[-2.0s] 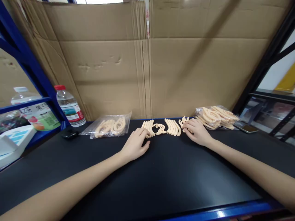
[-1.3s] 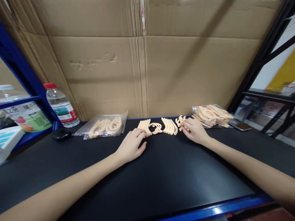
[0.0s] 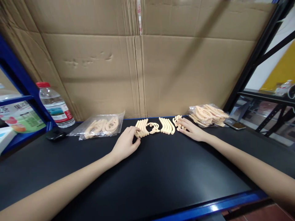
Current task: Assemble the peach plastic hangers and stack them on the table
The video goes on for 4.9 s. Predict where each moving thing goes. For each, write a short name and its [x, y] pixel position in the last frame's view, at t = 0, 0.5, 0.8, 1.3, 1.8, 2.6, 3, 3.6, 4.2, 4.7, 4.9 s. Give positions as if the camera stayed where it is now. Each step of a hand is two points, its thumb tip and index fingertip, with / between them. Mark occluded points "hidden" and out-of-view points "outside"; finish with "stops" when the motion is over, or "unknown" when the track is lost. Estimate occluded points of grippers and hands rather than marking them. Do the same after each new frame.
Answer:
peach plastic hanger arm: hidden hidden hidden hidden [135, 127] [140, 121] [144, 131] [143, 143] [143, 147] [142, 144] [141, 140]
peach plastic hanger hook: hidden hidden hidden [151, 127] [150, 128] [164, 129] [161, 133] [160, 136] [159, 136] [161, 136] [162, 136]
left hand: [138, 138]/[141, 133] [136, 138]/[139, 131] [136, 138]/[139, 130] [136, 138]/[138, 130] [135, 135]/[138, 133] [142, 136]/[145, 132] [149, 141]/[145, 139] [154, 146]/[148, 145] [155, 148]/[147, 148] [156, 147]/[147, 147] [156, 146]/[150, 145]
right hand: [180, 130]/[175, 124] [180, 125]/[176, 122] [173, 128]/[169, 128] [154, 134]/[152, 129] [153, 131]/[152, 131] [165, 126]/[163, 125] [163, 132]/[162, 131] [158, 141]/[156, 143] [156, 141]/[158, 143] stops

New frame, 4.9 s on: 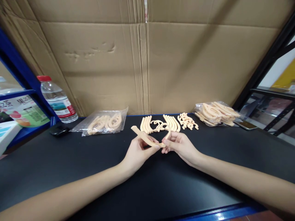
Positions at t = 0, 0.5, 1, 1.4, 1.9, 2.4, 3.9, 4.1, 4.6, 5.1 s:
peach plastic hanger arm: [146, 139] [147, 134] [146, 135] [147, 133] [145, 132] [146, 134] [147, 137] [146, 136] [144, 133] [142, 128]
peach plastic hanger hook: [168, 135] [164, 132] [159, 132] [160, 131] [161, 129] [162, 131] [161, 134] [162, 133] [159, 130] [159, 124]
peach plastic hanger arm: hidden hidden [167, 121] [167, 121] [172, 120] [169, 123] [168, 133] [167, 131] [172, 129] [173, 134]
left hand: [162, 145]/[155, 144] [162, 145]/[154, 137] [162, 143]/[154, 136] [162, 143]/[156, 139] [161, 143]/[156, 139] [162, 145]/[156, 140] [164, 148]/[160, 145] [163, 147]/[161, 145] [162, 144]/[158, 141] [142, 128]/[139, 126]
right hand: [162, 141]/[164, 143] [160, 144]/[161, 146] [166, 130]/[164, 128] [167, 129]/[165, 131] [183, 117]/[178, 116] [170, 138]/[169, 124] [164, 148]/[164, 143] [163, 147]/[164, 142] [163, 142]/[166, 136] [181, 137]/[179, 132]

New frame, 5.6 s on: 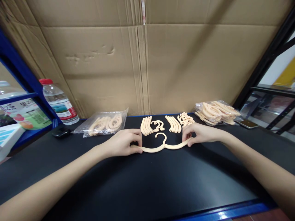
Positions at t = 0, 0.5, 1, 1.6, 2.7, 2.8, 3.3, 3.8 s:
peach plastic hanger arm: [151, 150] [147, 149] [147, 149] [149, 145] [146, 141] stops
peach plastic hanger hook: [163, 137] [162, 136] [162, 136] [161, 132] [161, 129] stops
peach plastic hanger arm: [177, 146] [179, 145] [179, 145] [175, 142] [176, 139] stops
left hand: [142, 151]/[140, 150] [148, 138]/[151, 126] [148, 132]/[150, 123] [144, 146]/[144, 147] [136, 140]/[138, 138] stops
right hand: [186, 147]/[185, 145] [160, 131]/[159, 127] [157, 126]/[154, 121] [184, 141]/[185, 142] [189, 134]/[186, 133] [188, 135]/[185, 136] [187, 134]/[185, 134] [187, 133]/[185, 133]

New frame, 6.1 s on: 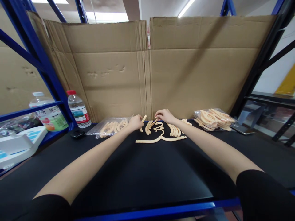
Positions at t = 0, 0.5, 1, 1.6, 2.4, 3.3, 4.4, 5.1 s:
peach plastic hanger arm: [142, 122] [146, 129] [148, 135] [148, 139] [150, 144] [149, 138] [146, 137] [146, 137]
peach plastic hanger hook: [158, 118] [162, 116] [167, 128] [170, 135] [167, 133] [166, 134] [159, 133] [157, 136]
peach plastic hanger arm: hidden hidden hidden [168, 125] [168, 125] [168, 125] [157, 128] [168, 131]
left hand: [145, 121]/[143, 119] [150, 129]/[148, 129] [152, 137]/[148, 135] [156, 143]/[153, 140] [159, 146]/[156, 145] [162, 146]/[160, 145] [160, 146]/[159, 143] [161, 147]/[158, 146]
right hand: [157, 117]/[155, 118] [165, 114]/[165, 116] [167, 139]/[165, 126] [166, 140]/[167, 138] [162, 142]/[165, 143] [165, 135]/[164, 139] [167, 135]/[166, 133] [162, 146]/[162, 140]

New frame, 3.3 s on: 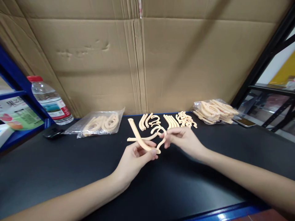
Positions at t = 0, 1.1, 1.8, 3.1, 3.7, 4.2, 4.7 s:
peach plastic hanger arm: [141, 141] [137, 139] [137, 140] [136, 137] [144, 139] [147, 146] [147, 145]
peach plastic hanger hook: [163, 134] [154, 132] [152, 136] [153, 132] [166, 130] [167, 132] [163, 130]
peach plastic hanger arm: [167, 122] [152, 126] [166, 130] [166, 131] [174, 142] [175, 142] [175, 140]
left hand: [159, 150]/[156, 147] [157, 150]/[154, 145] [158, 151]/[154, 149] [157, 149]/[155, 146] [138, 135]/[134, 131] [136, 135]/[128, 142] [144, 147]/[146, 141]
right hand: [163, 135]/[161, 140] [165, 135]/[164, 131] [159, 149]/[159, 140] [157, 150]/[158, 143] [179, 136]/[180, 137] [179, 137]/[180, 138] [178, 140]/[176, 136]

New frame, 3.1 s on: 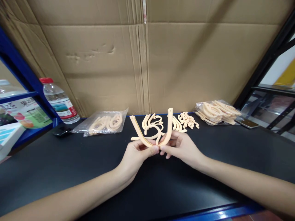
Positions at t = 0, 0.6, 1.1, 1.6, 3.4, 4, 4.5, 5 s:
peach plastic hanger arm: [141, 135] [148, 138] [151, 145] [150, 144] [146, 140] [149, 141] [150, 139] [147, 138]
peach plastic hanger hook: [157, 131] [169, 129] [170, 131] [165, 130] [164, 127] stops
peach plastic hanger arm: [169, 130] [177, 141] [178, 142] [178, 139] [177, 137] stops
left hand: [161, 147]/[158, 145] [142, 134]/[138, 130] [140, 134]/[132, 140] [147, 146]/[150, 140] unknown
right hand: [160, 148]/[161, 141] [182, 136]/[182, 137] [182, 137]/[182, 138] [181, 139]/[179, 135] [189, 118]/[187, 119] [180, 139]/[179, 134] [180, 135]/[179, 133] [181, 126]/[179, 127]

